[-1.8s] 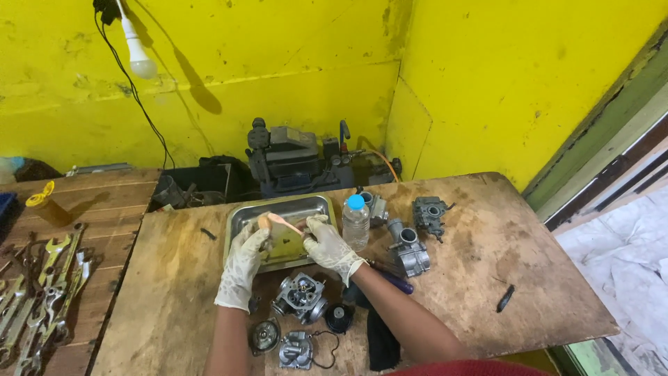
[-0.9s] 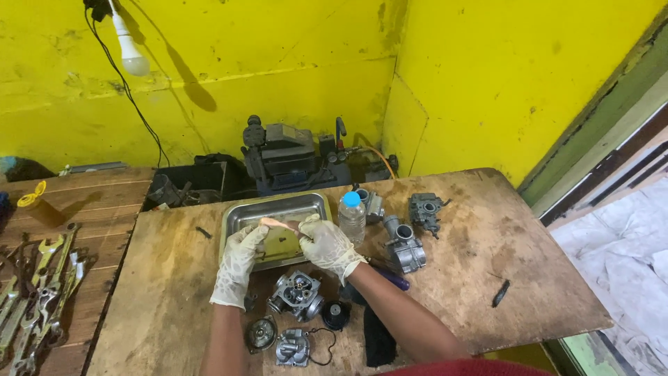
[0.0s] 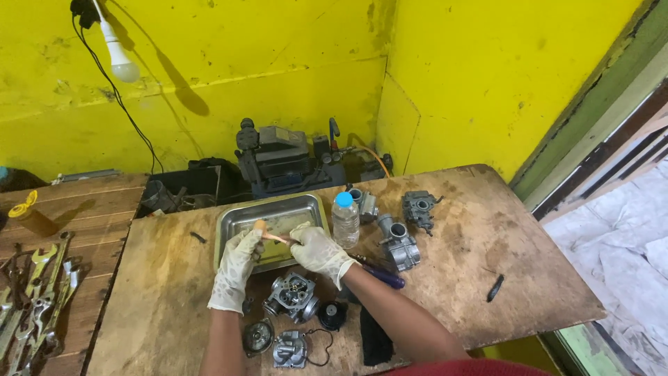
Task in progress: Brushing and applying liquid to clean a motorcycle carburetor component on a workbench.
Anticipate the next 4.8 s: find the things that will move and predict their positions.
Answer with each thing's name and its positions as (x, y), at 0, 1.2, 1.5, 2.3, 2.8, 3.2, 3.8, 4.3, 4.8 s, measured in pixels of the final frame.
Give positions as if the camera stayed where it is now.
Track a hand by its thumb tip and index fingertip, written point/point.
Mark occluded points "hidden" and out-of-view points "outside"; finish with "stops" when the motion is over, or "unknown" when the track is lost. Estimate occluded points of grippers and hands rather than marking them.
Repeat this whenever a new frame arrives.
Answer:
pink toothbrush: (290, 243) (295, 240) (299, 230) (296, 228) (288, 239) stops
left hand: (263, 229)/(269, 238) (269, 234)/(268, 236) (270, 234)/(270, 238) (252, 225)/(262, 224) (230, 224)/(248, 221) (245, 223)/(256, 217) (254, 224)/(258, 209) (260, 224)/(257, 224) (263, 225)/(256, 225)
right hand: (290, 250)/(288, 249) (295, 245)/(293, 239) (299, 235)/(302, 236) (294, 231)/(296, 227) (289, 243)/(292, 247) (290, 237)/(295, 242) (295, 243)/(293, 237) (298, 244)/(296, 239) (301, 242)/(298, 238)

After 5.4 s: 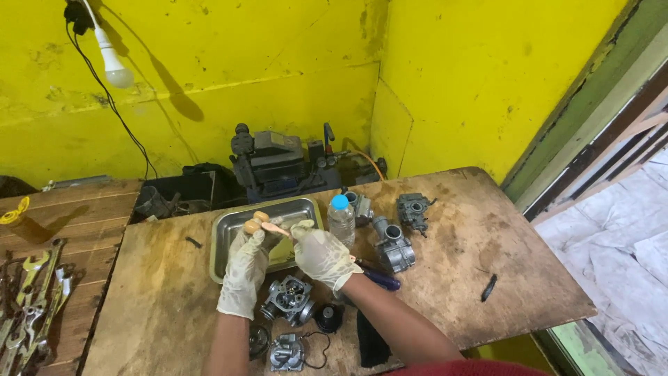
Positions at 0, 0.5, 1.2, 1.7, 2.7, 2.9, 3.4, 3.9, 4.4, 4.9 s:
pink toothbrush: (290, 235) (282, 238) (273, 237) (276, 231) (284, 222) (284, 219) (289, 217) (286, 224) (292, 239) (297, 249)
tan carburetor float: (256, 222) (206, 227) (215, 225) (222, 225) (263, 233) (267, 234) (270, 228) (268, 237) stops
left hand: (260, 228)/(254, 232) (214, 225)/(210, 228) (217, 225)/(218, 223) (218, 226)/(226, 223) (279, 237)/(268, 232) (281, 237)/(271, 234) (284, 241)/(254, 209) (283, 245)/(264, 218) (281, 246)/(271, 226) (279, 245)/(278, 234)
right hand: (299, 245)/(297, 242) (284, 240)/(284, 243) (275, 245)/(276, 243) (281, 236)/(280, 231) (286, 222)/(283, 218) (278, 232)/(275, 220) (276, 231)/(277, 221) (278, 229)/(281, 226) (289, 245)/(295, 248) (295, 249)/(299, 249)

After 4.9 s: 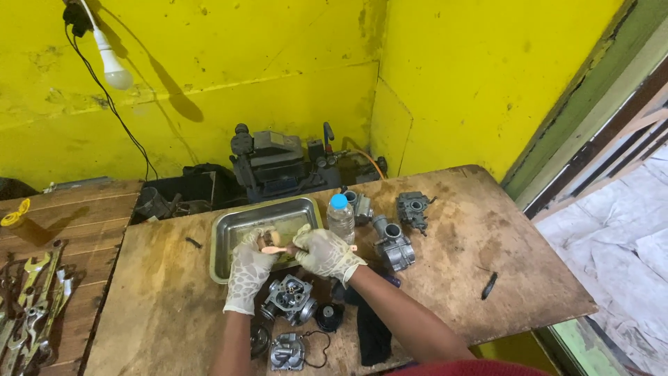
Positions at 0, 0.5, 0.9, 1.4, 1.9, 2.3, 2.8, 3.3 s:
tan carburetor float: (268, 240) (268, 240) (266, 238) (267, 237) (262, 238) (254, 237) (254, 237) (247, 237)
left hand: (278, 246)/(276, 234) (282, 249)/(270, 242) (281, 243)/(272, 237) (270, 249)/(264, 239) (271, 248)/(258, 235) (268, 247)/(249, 234) (273, 242)/(252, 229) (266, 241)/(250, 226)
right hand: (294, 250)/(298, 250) (303, 247)/(306, 245) (301, 254)/(304, 252) (298, 257)/(296, 253) (301, 256)/(301, 252) (309, 263)/(308, 257) (288, 249)/(293, 249) (329, 222)/(350, 206)

